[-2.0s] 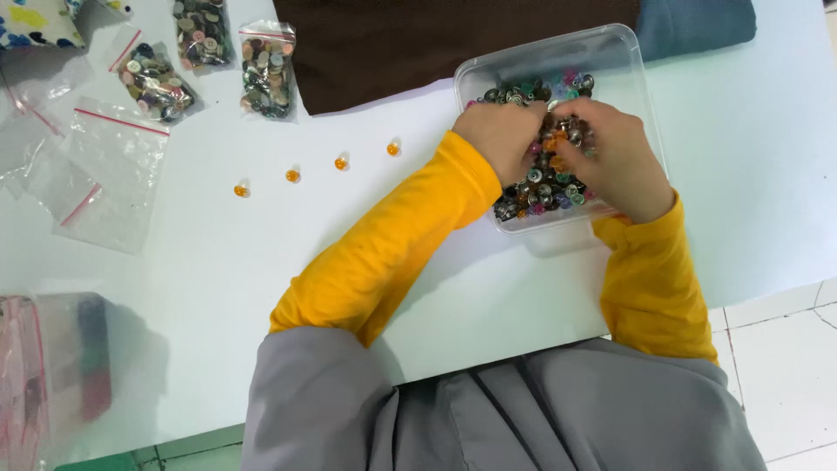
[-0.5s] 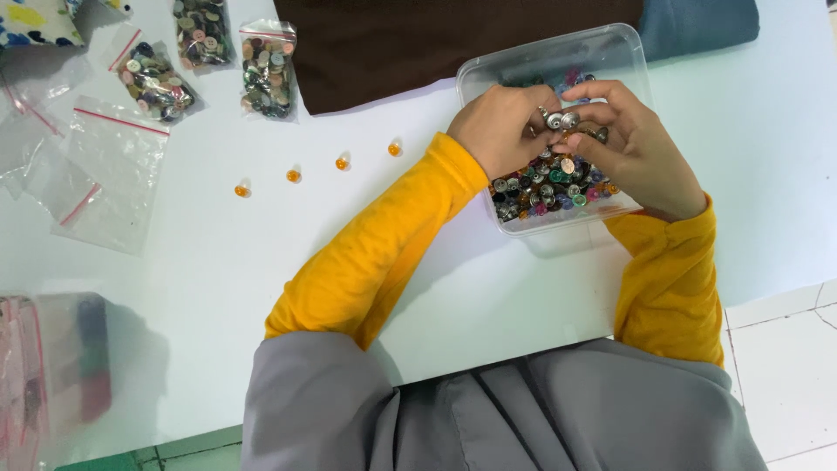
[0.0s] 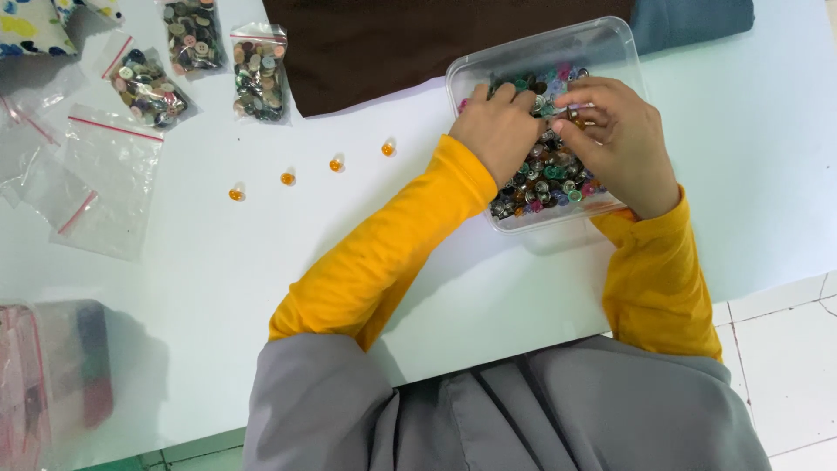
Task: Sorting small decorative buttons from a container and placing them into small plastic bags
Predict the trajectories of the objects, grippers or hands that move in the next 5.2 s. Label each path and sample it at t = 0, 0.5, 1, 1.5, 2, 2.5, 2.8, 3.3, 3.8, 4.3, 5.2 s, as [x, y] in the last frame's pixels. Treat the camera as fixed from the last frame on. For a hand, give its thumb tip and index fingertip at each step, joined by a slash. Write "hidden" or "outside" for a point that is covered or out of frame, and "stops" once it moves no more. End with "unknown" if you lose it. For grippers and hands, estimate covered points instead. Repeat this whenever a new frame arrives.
orange button: hidden [574, 123] hidden hidden hidden [395, 170] stops
orange button: hidden hidden hidden hidden hidden hidden hidden hidden [547, 141] [561, 127] [559, 123]
left hand: [522, 129]/[531, 134] [522, 128]/[531, 129] [537, 113]/[550, 80] [415, 186]/[419, 177] [346, 203]/[347, 193] [335, 195]/[336, 180] [341, 210]/[338, 196] [471, 207]/[476, 177] [510, 150]/[518, 135] [530, 117]/[541, 88] [522, 104]/[528, 65]
right hand: [556, 124]/[557, 103] [570, 138]/[559, 106] [559, 120]/[554, 99] [500, 157]/[504, 136] [378, 216]/[369, 210] [386, 184]/[377, 174] [376, 215]/[376, 202] [514, 175]/[515, 151] [539, 159]/[545, 146] [546, 135]/[543, 114] [570, 121]/[549, 99]

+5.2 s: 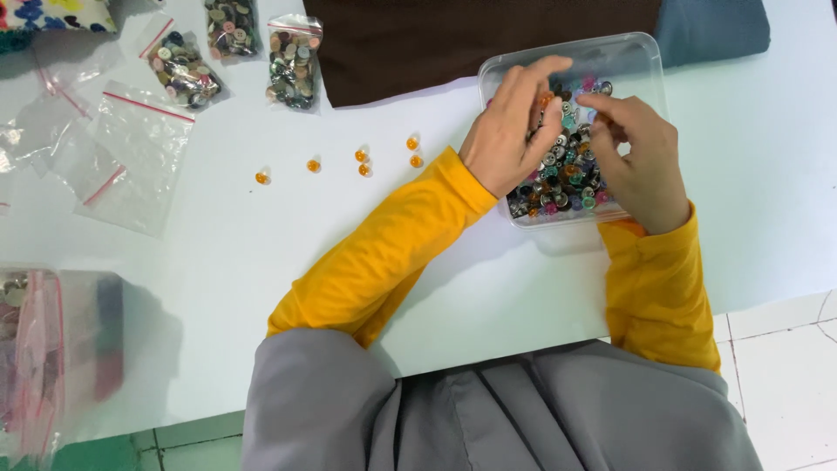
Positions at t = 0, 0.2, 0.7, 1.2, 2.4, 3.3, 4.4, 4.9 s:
orange button: [544, 98] [504, 137] [251, 194] [267, 210] hidden [268, 194] stops
orange button: [585, 127] [585, 126] [515, 136] [307, 195] [319, 186] stops
left hand: [556, 103]/[566, 65] [512, 147]/[503, 131] [260, 194]/[254, 187] [272, 213]/[265, 203] [282, 215]/[252, 182] [529, 158]/[528, 158] [521, 162]/[534, 145] [522, 174]/[516, 173]
right hand: [600, 123]/[580, 101] [583, 136]/[581, 116] [506, 143]/[502, 132] [292, 202]/[293, 198] [304, 225]/[294, 201] [561, 184]/[560, 154] [557, 166]/[557, 154] [557, 165]/[561, 153]

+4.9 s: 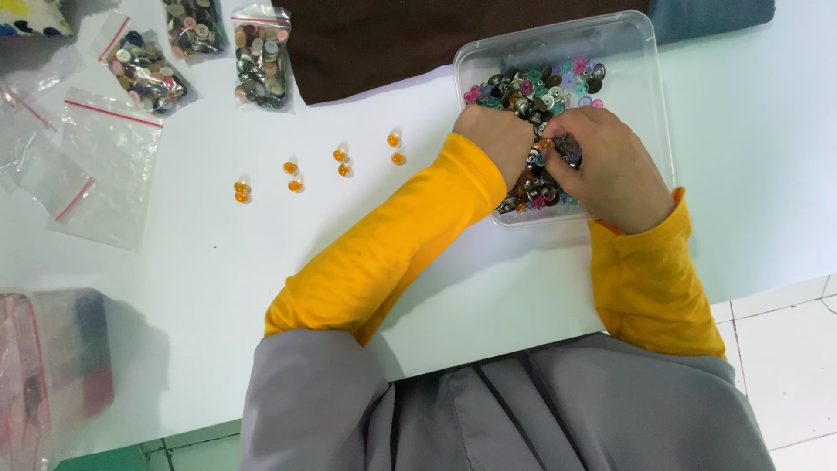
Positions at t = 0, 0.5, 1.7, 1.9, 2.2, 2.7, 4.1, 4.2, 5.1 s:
small clear zip bag: [56, 179] [56, 179] [56, 179] [56, 179] [56, 179] [50, 177] [159, 236] [155, 235] [151, 232]
orange button: hidden hidden [194, 221] [201, 213] [201, 210] hidden hidden hidden [148, 238]
orange button: [545, 144] hidden hidden hidden [184, 211] hidden hidden hidden [147, 228]
left hand: [510, 161]/[503, 160] [545, 150]/[529, 141] [203, 222]/[190, 211] [212, 217]/[197, 206] [217, 221]/[195, 203] [103, 198]/[75, 175] [182, 218]/[143, 205] [174, 218]/[151, 207] [188, 229]/[125, 194]
right hand: [544, 152]/[548, 139] [562, 130]/[569, 140] [179, 217]/[176, 212] [186, 209]/[171, 204] [194, 211]/[171, 202] [171, 241]/[154, 215] [200, 213]/[186, 206] [195, 213]/[184, 202] [195, 208]/[185, 196]

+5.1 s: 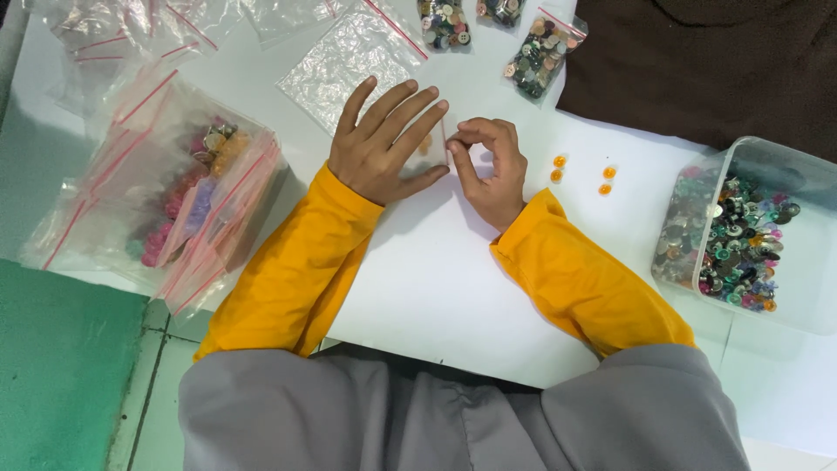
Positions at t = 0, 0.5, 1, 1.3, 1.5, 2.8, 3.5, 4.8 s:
small clear zip bag: [421, 144] [423, 144] [428, 145] [434, 142] [430, 148] [393, 96] [421, 120] [426, 174]
left hand: [454, 158]/[444, 104] [452, 155]/[439, 100] [452, 159]/[439, 102] [452, 159]/[450, 110] [452, 162]/[453, 115] [406, 113]/[386, 65] [435, 141]/[431, 87] [424, 139]/[473, 164]
right hand: [455, 143]/[463, 130] [455, 142]/[461, 130] [467, 143]/[457, 136] [447, 168]/[432, 149] [451, 159]/[432, 148] [430, 155]/[417, 158] [487, 135]/[472, 119] [468, 145]/[460, 131]

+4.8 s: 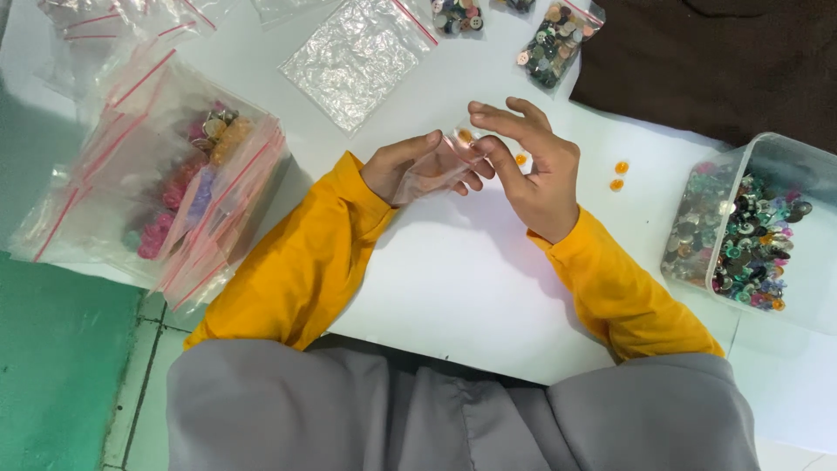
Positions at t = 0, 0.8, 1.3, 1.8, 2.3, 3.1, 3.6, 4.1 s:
small clear zip bag: [437, 167] [412, 124] [451, 165] [446, 175] [408, 122] [549, 177] [531, 140] [536, 150]
orange button: [521, 160] [512, 152] [490, 133] hidden hidden hidden hidden hidden
orange button: [574, 156] [574, 156] [574, 156] [574, 156] [574, 156] [637, 146] hidden hidden
orange button: [621, 167] [621, 167] [621, 167] [621, 167] [621, 167] [621, 167] [620, 171] [624, 143]
orange button: [570, 170] [570, 170] [570, 170] [570, 170] [570, 170] [631, 149] hidden hidden
orange button: [616, 184] [616, 184] [616, 184] [616, 184] hidden hidden hidden [619, 147]
orange button: hidden [510, 156] [490, 137] hidden hidden hidden hidden hidden
left hand: [434, 130]/[483, 158] [382, 76]/[439, 73] [449, 146]/[487, 144] [444, 158]/[483, 148] [380, 65]/[436, 75] [553, 131]/[591, 159] [524, 88]/[565, 106] [534, 103]/[575, 123]
right hand: [483, 138]/[474, 123] [510, 156]/[505, 158] [485, 140]/[488, 124] [483, 146]/[469, 140] [562, 156]/[572, 124] [623, 152]/[627, 130] [616, 183]/[631, 144] [619, 155]/[617, 135]

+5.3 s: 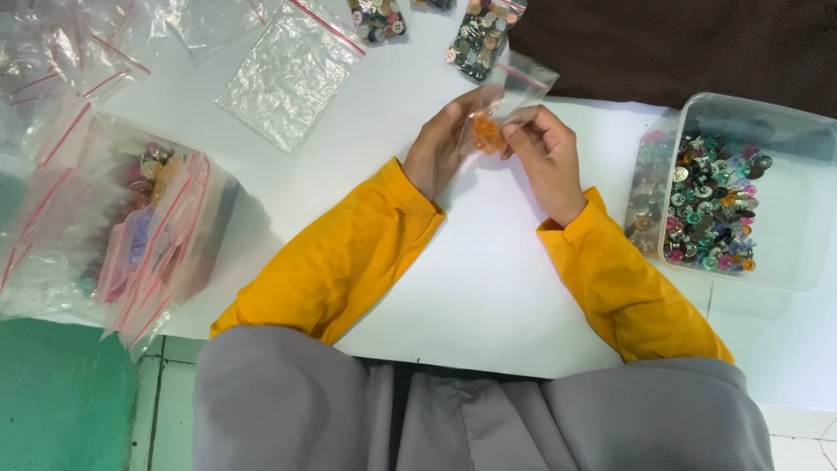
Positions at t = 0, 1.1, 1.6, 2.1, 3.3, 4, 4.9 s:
small clear zip bag: [505, 105] [490, 99] [482, 111] [506, 102] [501, 100] stops
left hand: [452, 102]/[490, 89] [489, 126]/[486, 117] [487, 139]/[484, 125] [495, 131]/[494, 128] [490, 130]/[491, 124] [474, 129]/[476, 119] [473, 125]/[477, 110]
right hand: [506, 127]/[505, 127] [497, 141]/[502, 128] [503, 140]/[501, 130] [500, 140]/[507, 127] [492, 150]/[504, 124] [528, 131]/[520, 122] [528, 123]/[527, 114]

